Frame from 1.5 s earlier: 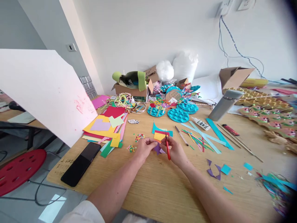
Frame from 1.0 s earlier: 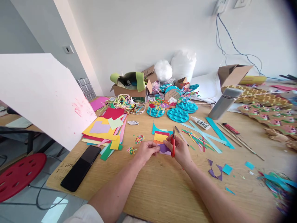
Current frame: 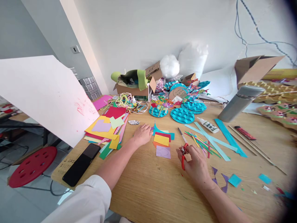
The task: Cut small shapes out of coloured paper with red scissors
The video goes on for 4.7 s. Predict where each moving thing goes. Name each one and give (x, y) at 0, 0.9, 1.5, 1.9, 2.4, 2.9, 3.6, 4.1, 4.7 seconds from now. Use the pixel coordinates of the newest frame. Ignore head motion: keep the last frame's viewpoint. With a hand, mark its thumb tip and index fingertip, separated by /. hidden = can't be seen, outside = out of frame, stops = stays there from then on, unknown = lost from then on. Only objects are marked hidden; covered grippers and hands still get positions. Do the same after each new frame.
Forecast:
red-handled scissors: (184, 156) (185, 156) (184, 157) (186, 155) (186, 153) (184, 154) (173, 151) (188, 149) (190, 150)
purple paper fish cutout: (152, 129) (149, 129) (149, 128) (150, 129) (146, 130) stops
lilac paper square: (163, 152) (163, 152) (163, 152) (163, 152) (163, 152) (164, 154) (164, 155) (165, 148) (168, 148)
left hand: (152, 133)/(151, 128) (149, 132)/(150, 132) (149, 133)/(149, 132) (150, 135)/(151, 131) (162, 154)/(161, 146) (163, 156)/(163, 149) (164, 157)/(166, 147) (166, 150)/(164, 150) (170, 145)/(169, 149)
right hand: (179, 151)/(183, 155) (180, 149)/(185, 155) (180, 150)/(183, 155) (180, 149)/(183, 153) (180, 149)/(183, 154) (179, 150)/(182, 153) (173, 151)/(172, 151) (175, 148)/(179, 145) (177, 150)/(180, 146)

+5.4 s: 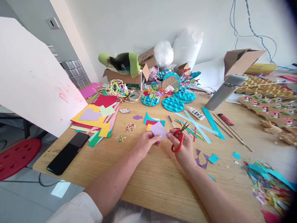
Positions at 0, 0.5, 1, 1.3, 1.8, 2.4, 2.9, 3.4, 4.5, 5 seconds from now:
red-handled scissors: (179, 135) (188, 133) (187, 134) (187, 133) (186, 133) (176, 136) (163, 146) stops
lilac paper square: (159, 131) (167, 126) (165, 127) (165, 127) (165, 127) (156, 133) (150, 129) stops
left hand: (164, 136)/(162, 135) (160, 134)/(160, 136) (152, 125)/(159, 134) (157, 130)/(159, 134) (165, 140)/(158, 142) (161, 137)/(160, 135) (156, 132)/(155, 131) (156, 132)/(155, 131) (157, 134)/(155, 134) (157, 134)/(155, 133)
right hand: (167, 134)/(170, 132) (175, 130)/(178, 130) (173, 131)/(176, 130) (174, 131)/(176, 131) (172, 131)/(176, 130) (163, 137)/(167, 134) (155, 145)/(158, 153) (153, 146)/(159, 153) stops

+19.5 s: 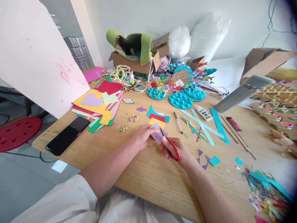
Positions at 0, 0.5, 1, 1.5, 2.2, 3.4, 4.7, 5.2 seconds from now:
lilac paper square: (157, 133) (157, 133) (157, 132) (156, 132) (156, 132) (156, 132) (156, 129) (156, 125)
left hand: (161, 131)/(161, 132) (161, 132)/(161, 132) (161, 132)/(161, 132) (161, 132)/(160, 132) (161, 132)/(160, 132) (162, 132)/(161, 131) (160, 132)/(161, 130) (156, 127)/(154, 128)

